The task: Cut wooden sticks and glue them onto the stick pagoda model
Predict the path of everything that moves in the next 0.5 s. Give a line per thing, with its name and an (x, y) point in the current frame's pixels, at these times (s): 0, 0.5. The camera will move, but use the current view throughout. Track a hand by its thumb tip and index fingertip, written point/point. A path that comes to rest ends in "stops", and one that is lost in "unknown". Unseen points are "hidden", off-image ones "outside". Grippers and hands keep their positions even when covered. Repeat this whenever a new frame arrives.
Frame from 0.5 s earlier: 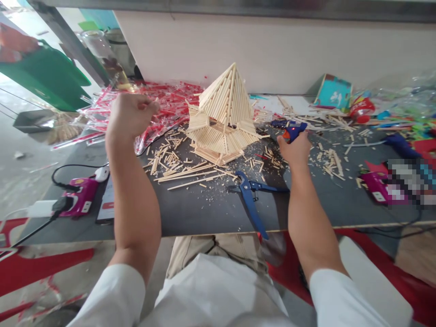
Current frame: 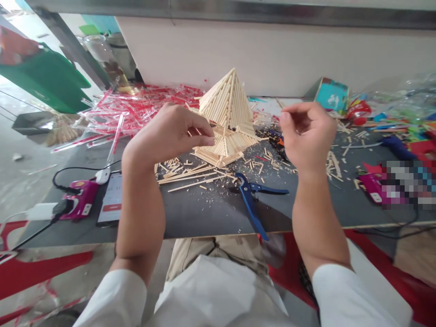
left hand: (213, 140)/(210, 141) (219, 140)/(217, 148)
right hand: (284, 117)/(280, 114) (223, 138)/(224, 133)

